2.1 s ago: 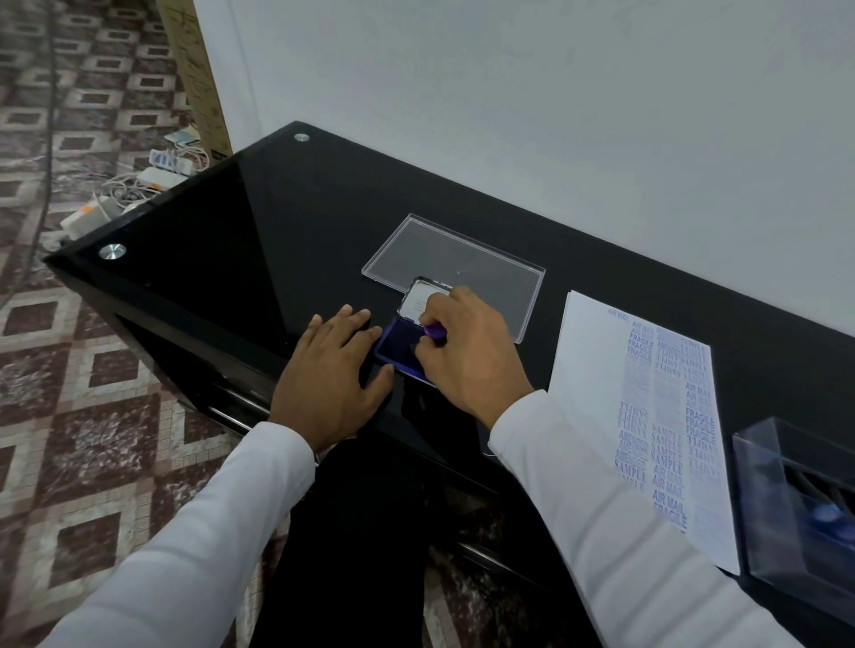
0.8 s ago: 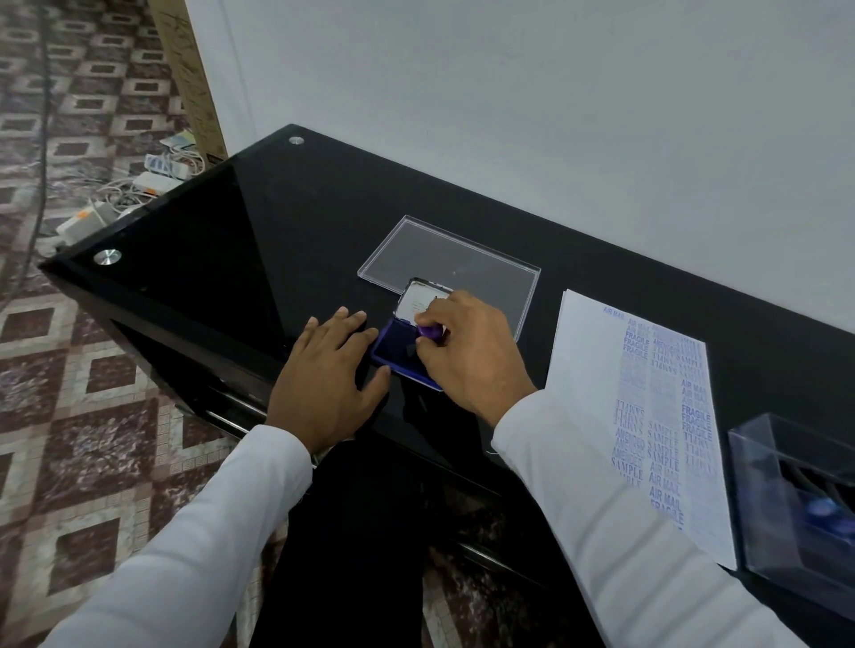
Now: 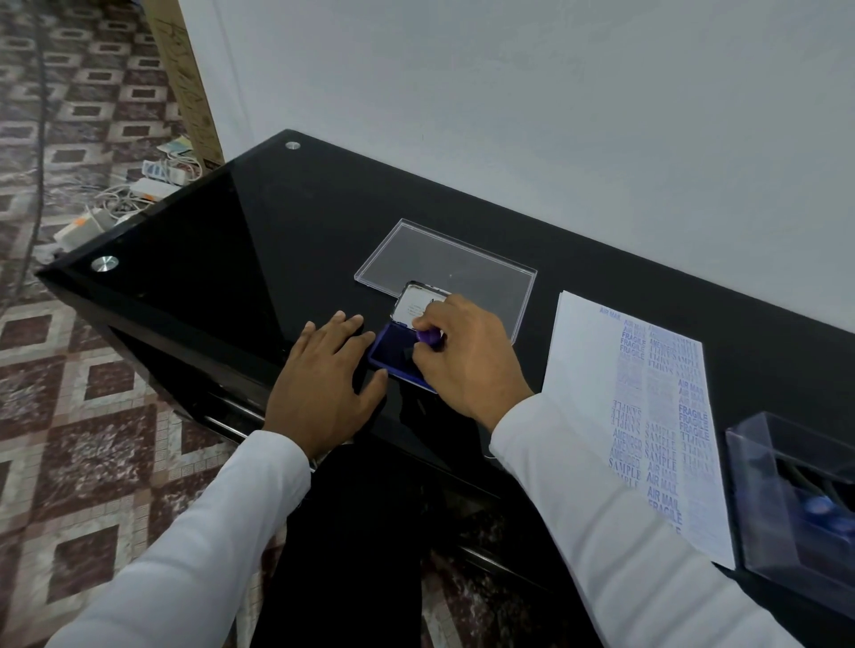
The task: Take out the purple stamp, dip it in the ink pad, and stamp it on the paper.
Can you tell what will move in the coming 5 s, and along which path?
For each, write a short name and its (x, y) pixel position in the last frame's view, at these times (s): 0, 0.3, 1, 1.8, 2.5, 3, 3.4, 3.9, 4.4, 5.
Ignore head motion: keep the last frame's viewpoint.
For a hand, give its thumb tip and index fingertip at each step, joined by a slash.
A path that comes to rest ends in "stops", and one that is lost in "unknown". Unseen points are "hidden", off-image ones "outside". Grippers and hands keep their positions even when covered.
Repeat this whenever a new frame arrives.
black rubber stamp with purple top: (426, 341) (420, 336) (420, 337) (421, 337) (421, 338) (436, 334) (571, 322) (642, 301) (630, 297) (624, 301)
left hand: (384, 370)/(371, 332) (384, 371)/(372, 332) (384, 371)/(371, 332) (385, 370)/(370, 331) (385, 369)/(372, 329) (390, 357)/(379, 310) (510, 340)/(500, 295) (586, 320)/(579, 288) (581, 322)/(574, 296) (581, 325)/(572, 300)
right hand: (421, 341)/(418, 326) (420, 327)/(413, 312) (419, 331)/(414, 314) (420, 332)/(415, 313) (423, 334)/(417, 315) (438, 332)/(435, 306) (567, 320)/(572, 294) (643, 294)/(648, 274) (631, 289)/(637, 273) (624, 292)/(629, 277)

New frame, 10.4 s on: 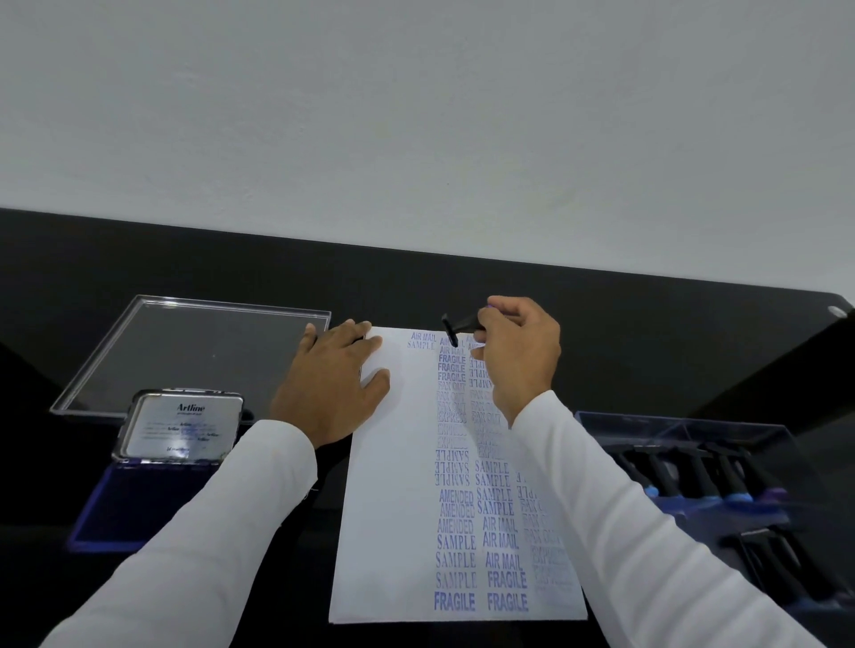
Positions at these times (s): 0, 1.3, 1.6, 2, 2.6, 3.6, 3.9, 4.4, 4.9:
black rubber stamp with purple top: (468, 325) (475, 329) (464, 338) (349, 383) (119, 494) (119, 503) (116, 502) (119, 506) (120, 495)
left hand: (387, 365)/(377, 332) (390, 364)/(378, 329) (382, 366)/(367, 328) (241, 437)/(226, 380) (49, 586)/(34, 489) (58, 571)/(53, 496) stops
right hand: (489, 308)/(490, 295) (497, 313)/(497, 302) (483, 318)/(485, 306) (363, 353)/(368, 338) (111, 495)/(109, 453) (104, 503)/(107, 459) (103, 499)/(107, 456) (110, 508)/(110, 474) (109, 492)/(110, 447)

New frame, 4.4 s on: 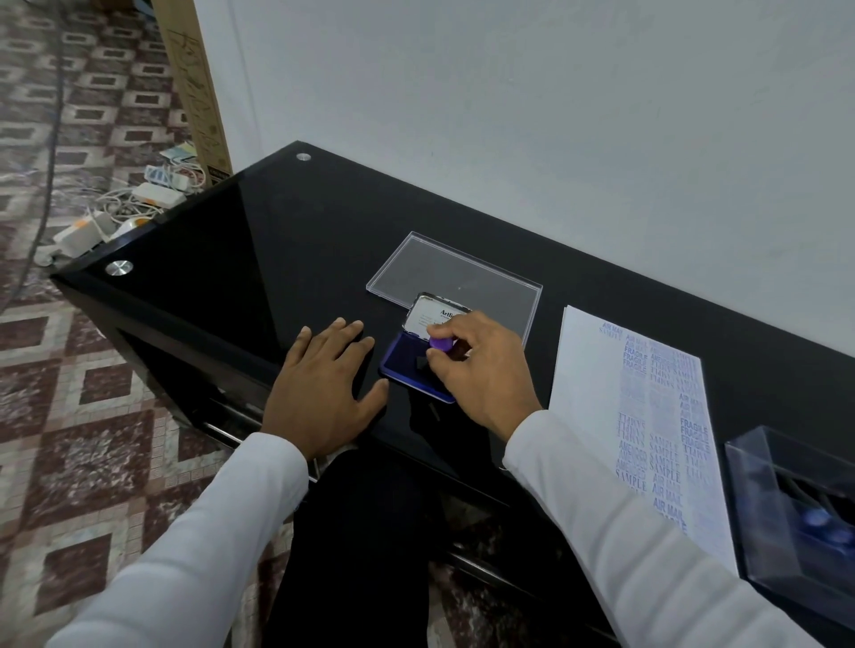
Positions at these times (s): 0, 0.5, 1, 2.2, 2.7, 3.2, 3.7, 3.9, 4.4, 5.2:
black rubber stamp with purple top: (436, 350) (434, 345) (435, 345) (436, 350) (435, 348) (447, 339) (589, 340) (618, 344) (649, 325) (630, 322)
left hand: (384, 378)/(368, 338) (384, 377)/(368, 338) (383, 378)/(368, 337) (384, 378)/(368, 337) (385, 376)/(369, 336) (393, 367)/(376, 325) (531, 353)/(519, 314) (565, 352)/(554, 317) (593, 337)/(586, 308) (591, 345)/(581, 316)
right hand: (433, 349)/(435, 329) (435, 339)/(434, 314) (435, 340)/(434, 316) (430, 351)/(431, 328) (432, 347)/(432, 322) (445, 339)/(445, 313) (586, 334)/(591, 311) (620, 336)/(624, 316) (649, 318)/(654, 301) (629, 315)/(633, 299)

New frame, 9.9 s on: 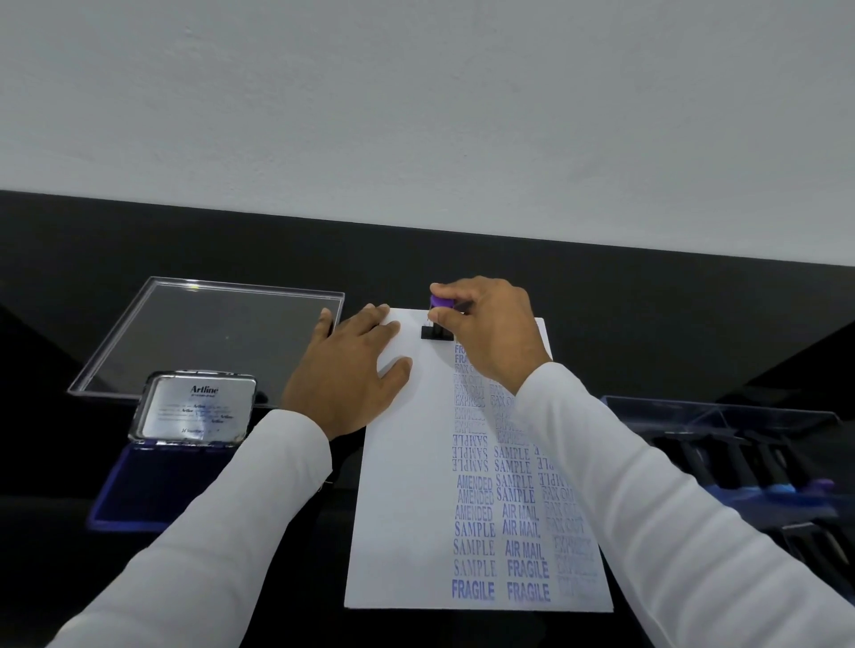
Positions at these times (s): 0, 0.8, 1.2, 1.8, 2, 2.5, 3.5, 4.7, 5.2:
black rubber stamp with purple top: (441, 315) (440, 316) (441, 316) (440, 316) (453, 307) (488, 307) (489, 310) (392, 336) (212, 426)
left hand: (410, 354)/(397, 316) (411, 354)/(396, 315) (409, 354)/(396, 316) (410, 353)/(396, 315) (409, 353)/(395, 315) (408, 354)/(395, 318) (407, 357)/(395, 318) (306, 390)/(289, 343) (126, 516)/(104, 439)
right hand: (433, 308)/(436, 287) (432, 310)/(436, 288) (433, 309)/(436, 288) (431, 310)/(435, 287) (449, 298)/(453, 278) (501, 290)/(503, 278) (503, 290)/(506, 280) (404, 311)/(404, 295) (212, 409)/(202, 387)

